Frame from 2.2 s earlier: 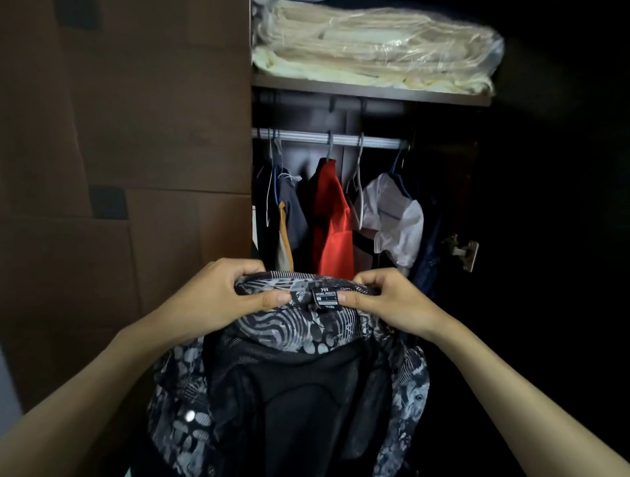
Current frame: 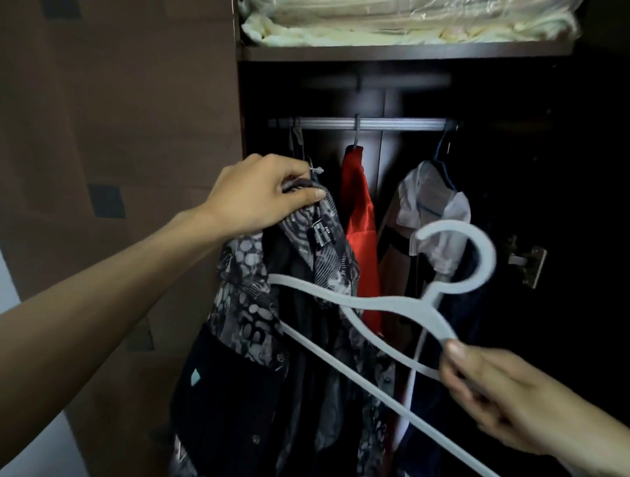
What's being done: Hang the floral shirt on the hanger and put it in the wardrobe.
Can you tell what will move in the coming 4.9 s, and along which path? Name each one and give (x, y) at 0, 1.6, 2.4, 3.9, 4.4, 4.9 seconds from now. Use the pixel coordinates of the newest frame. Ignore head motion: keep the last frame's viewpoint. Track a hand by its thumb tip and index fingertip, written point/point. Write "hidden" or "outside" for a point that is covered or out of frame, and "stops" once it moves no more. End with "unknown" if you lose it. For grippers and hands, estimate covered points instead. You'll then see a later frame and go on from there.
black and white floral shirt: (276, 349) (289, 349) (283, 347) (275, 320) (259, 319) (266, 314)
white plastic hanger: (399, 334) (386, 289) (377, 245) hidden hidden (266, 188)
left hand: (326, 188)/(299, 197) (358, 221)/(336, 233) (360, 184)/(328, 213) unknown
right hand: (431, 324)/(440, 388) (407, 282)/(403, 321) (363, 384)/(374, 352) (431, 261)/(450, 237) (474, 291)/(473, 267) (418, 251)/(422, 246)

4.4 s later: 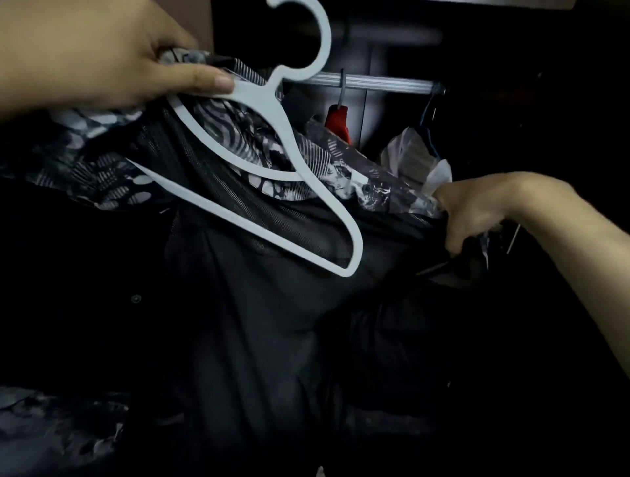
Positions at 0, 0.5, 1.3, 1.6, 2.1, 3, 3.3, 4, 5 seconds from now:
black and white floral shirt: (236, 285) (245, 279) (291, 316) (300, 315) (300, 323) (321, 317) (314, 320) (304, 284) (337, 323)
white plastic hanger: hidden (244, 140) (312, 196) (307, 195) (317, 218) (355, 200) (389, 144) (429, 130) (384, 170)
right hand: (456, 258)/(456, 234) (404, 217)/(408, 212) (329, 201)/(353, 211) (319, 209)/(341, 198) (336, 226)/(352, 213) (372, 192)/(389, 183) (365, 190)/(384, 179) (380, 187)/(391, 184) (362, 212)/(387, 202)

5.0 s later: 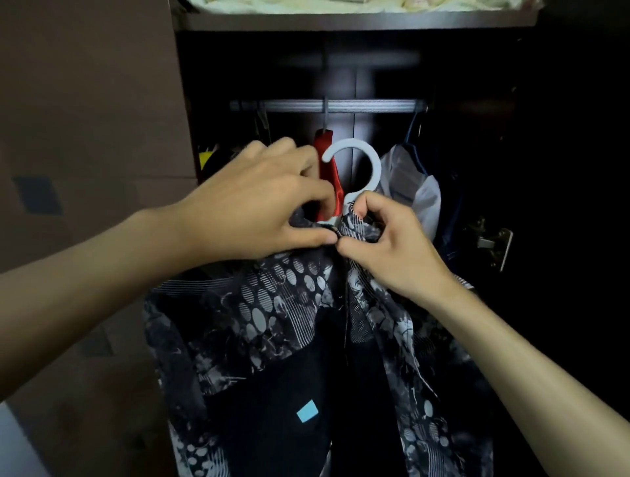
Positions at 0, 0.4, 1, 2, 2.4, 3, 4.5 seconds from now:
black and white floral shirt: (315, 359) (311, 364) (303, 359) (302, 364) (308, 370) (311, 377) (336, 379)
white plastic hanger: (354, 197) (353, 206) (339, 206) (333, 216) (336, 225) (342, 229) (348, 244)
left hand: (339, 235)/(329, 211) (345, 245)/(336, 245) (327, 251)/(300, 273) (324, 261)/(304, 282) (327, 266)/(315, 285) (323, 273)/(321, 288) (332, 289)/(306, 306)
right hand: (336, 240)/(362, 228) (343, 246)/(353, 248) (330, 221)/(323, 235) (322, 260)/(328, 257) (332, 267)/(320, 260) (331, 282)/(334, 273) (353, 280)/(347, 279)

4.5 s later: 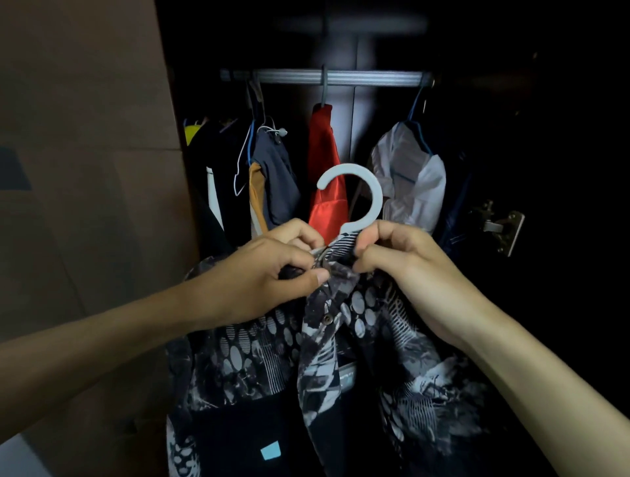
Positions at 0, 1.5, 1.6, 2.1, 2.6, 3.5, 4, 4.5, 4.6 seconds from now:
black and white floral shirt: (335, 374) (330, 448) (330, 453) outside (327, 464) (307, 423) (277, 417) (302, 415) (298, 415)
white plastic hanger: (349, 226) (365, 249) (365, 252) (383, 270) (389, 250) (368, 238) (352, 233) (344, 238) (342, 237)
left hand: (330, 276)/(302, 294) (346, 315)/(336, 311) (350, 321)/(339, 311) (355, 345)/(325, 341) (352, 307)/(338, 301) (340, 272)/(329, 285) (335, 278)/(319, 285) (330, 278)/(325, 290) (331, 276)/(324, 289)
right hand: (354, 267)/(347, 265) (360, 290)/(343, 254) (362, 293)/(344, 257) (371, 334)/(359, 303) (355, 282)/(413, 261) (363, 271)/(356, 272) (358, 262)/(348, 261) (349, 258)/(340, 263) (351, 259)/(344, 265)

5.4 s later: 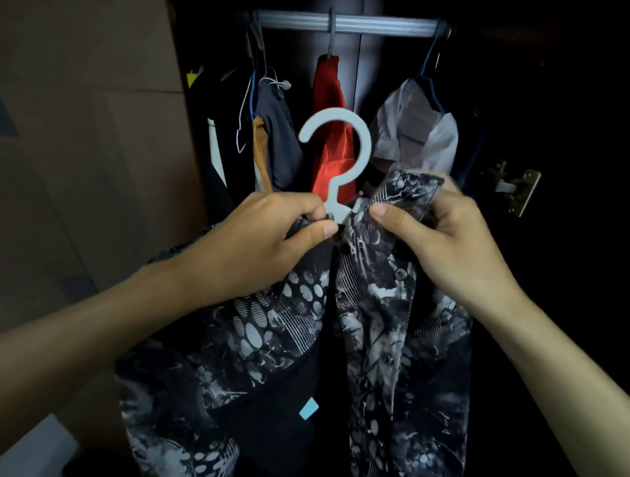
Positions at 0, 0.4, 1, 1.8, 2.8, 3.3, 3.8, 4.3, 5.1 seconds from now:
black and white floral shirt: (300, 349) (305, 354) (305, 365) (308, 374) hidden hidden (428, 237) (361, 184) (373, 173)
white plastic hanger: (337, 187) (367, 187) (364, 193) (368, 204) hidden hidden (447, 74) (378, 31) (389, 43)
red satin garment: (333, 143) (333, 143) (333, 143) (333, 143) (333, 143) (333, 143) (306, 204) (308, 158) (321, 152)
left hand: (336, 223)/(316, 242) (376, 228)/(350, 252) (355, 234)/(345, 263) (396, 268)/(361, 275) unknown
right hand: (380, 206)/(377, 213) (407, 173)/(379, 216) (374, 239)/(404, 200) (384, 242)/(384, 214) unknown

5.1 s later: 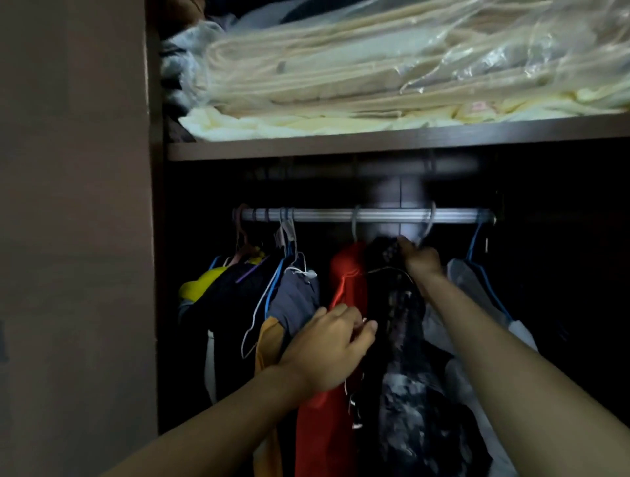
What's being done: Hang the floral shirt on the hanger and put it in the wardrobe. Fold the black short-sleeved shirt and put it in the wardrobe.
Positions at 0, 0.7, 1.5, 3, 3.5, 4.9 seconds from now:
black and white floral shirt: (418, 388) (419, 385) outside hidden hidden hidden
white plastic hanger: (426, 229) (410, 233) (411, 259) hidden hidden hidden
red satin garment: (330, 393) (337, 417) outside hidden hidden hidden
left hand: (375, 323)/(358, 337) (383, 334)/(364, 351) (371, 342)/(361, 343) unknown
right hand: (399, 235)/(402, 252) (386, 250)/(392, 259) (415, 301)/(429, 301) unknown

